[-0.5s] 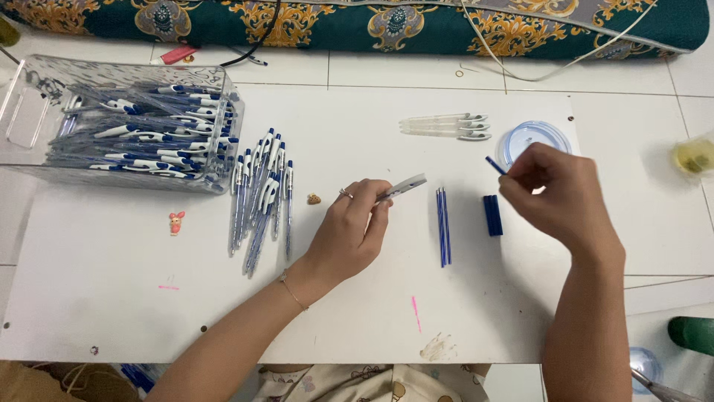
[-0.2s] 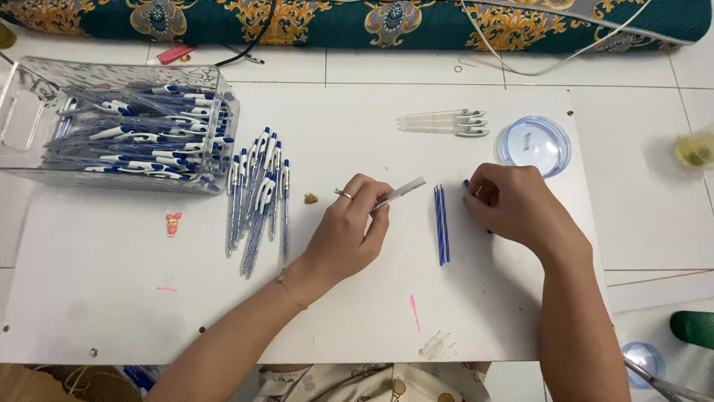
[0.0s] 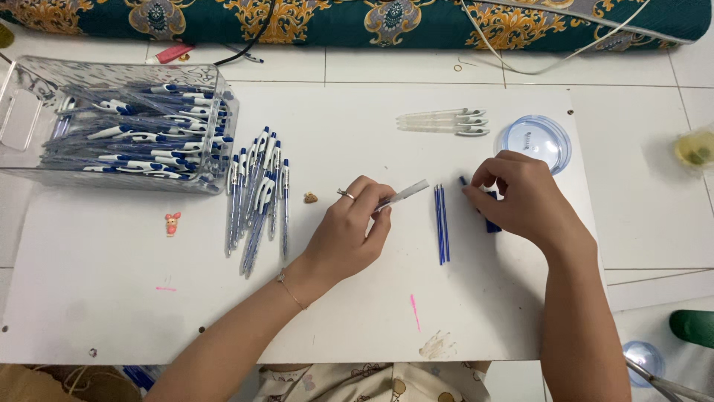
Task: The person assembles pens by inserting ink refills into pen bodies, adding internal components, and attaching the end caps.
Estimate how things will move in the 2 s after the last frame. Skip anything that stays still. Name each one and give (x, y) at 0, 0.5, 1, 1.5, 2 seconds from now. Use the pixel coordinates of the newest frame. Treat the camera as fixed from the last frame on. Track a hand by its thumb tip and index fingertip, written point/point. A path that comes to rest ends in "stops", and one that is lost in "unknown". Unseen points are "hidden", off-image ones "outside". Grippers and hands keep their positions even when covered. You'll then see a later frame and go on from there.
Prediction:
clear pen barrel with white clip: (395, 198) (389, 194) (382, 201) (376, 207) (392, 206)
short blue pen plunger: (469, 188) (471, 193) (482, 213) stops
left hand: (383, 207)/(391, 203) (377, 207)/(401, 181) (369, 216)/(400, 176) (369, 220)/(393, 175) (385, 209)/(352, 175)
right hand: (473, 189)/(475, 191) (471, 180)/(462, 169) (474, 193)/(473, 187) (479, 193)/(477, 190) (445, 234)/(429, 181)

